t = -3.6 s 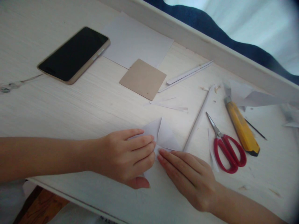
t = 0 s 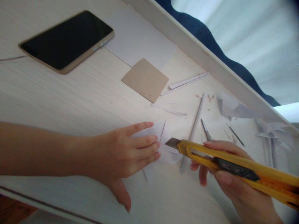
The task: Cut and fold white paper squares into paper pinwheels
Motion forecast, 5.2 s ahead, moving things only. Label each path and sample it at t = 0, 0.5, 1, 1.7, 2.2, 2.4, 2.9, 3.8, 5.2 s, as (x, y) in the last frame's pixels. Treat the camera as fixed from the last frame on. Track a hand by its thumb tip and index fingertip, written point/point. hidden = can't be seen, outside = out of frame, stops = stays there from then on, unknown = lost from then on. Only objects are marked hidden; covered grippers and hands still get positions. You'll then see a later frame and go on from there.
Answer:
yellow utility knife: (236, 167) (225, 170) (205, 177) (203, 175) (199, 177) (201, 174) (200, 175) (197, 175) (197, 171)
left hand: (135, 215)/(159, 158) (137, 215)/(158, 161) (136, 211)/(155, 159) (138, 209)/(155, 158) (141, 196)/(154, 159) (142, 191)/(156, 161) (139, 204)/(155, 159) (139, 197)/(155, 162) (138, 212)/(157, 154)
right hand: (220, 173)/(208, 144) (196, 163)/(191, 153) (179, 172)/(172, 162) (179, 173)/(172, 160) (167, 168)/(169, 158) (168, 157)/(168, 160) (171, 158)/(169, 158) (168, 156)/(167, 161) (169, 157)/(166, 157)

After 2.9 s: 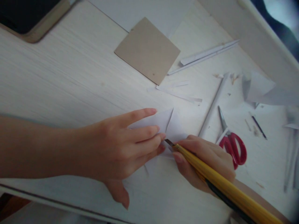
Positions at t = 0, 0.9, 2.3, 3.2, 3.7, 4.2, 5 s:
yellow utility knife: (222, 185) (217, 185) (219, 180) (221, 182) (226, 178) (233, 168) (228, 130)
left hand: (139, 203)/(158, 153) (139, 193)/(158, 156) (136, 212)/(160, 147) (135, 212)/(160, 148) (134, 211)/(160, 151) (134, 213)/(158, 150) (135, 214)/(161, 152)
right hand: (177, 154)/(176, 154) (174, 152)/(172, 158) (175, 152)/(172, 152) (177, 152)/(174, 152) (179, 154)/(175, 150) (196, 173)/(201, 148) (178, 138)/(190, 133)

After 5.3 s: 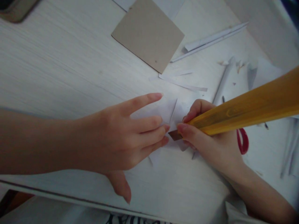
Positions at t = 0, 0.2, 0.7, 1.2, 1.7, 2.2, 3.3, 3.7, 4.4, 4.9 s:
yellow utility knife: (236, 112) (234, 112) (233, 112) (232, 109) (231, 105) (231, 105) (232, 105) (261, 102) (203, 134) (205, 128)
folded white paper pinwheel: (169, 126) (168, 126) (168, 126) (169, 126) (168, 126) (168, 126) (168, 125) (168, 127) (168, 131) (164, 133)
left hand: (143, 193)/(166, 145) (140, 202)/(163, 145) (139, 203)/(162, 143) (139, 198)/(166, 146) (142, 199)/(161, 146) (140, 200)/(159, 146) (141, 198)/(161, 144) (138, 207)/(164, 146) (122, 202)/(166, 144) (114, 176)/(161, 143)
right hand: (179, 125)/(192, 127) (178, 125)/(191, 126) (178, 126)/(192, 125) (178, 126)/(190, 123) (178, 124)/(189, 123) (176, 123)/(187, 122) (178, 123)/(188, 123) (200, 114)/(212, 113) (214, 102)/(198, 98) (229, 98)/(211, 95)

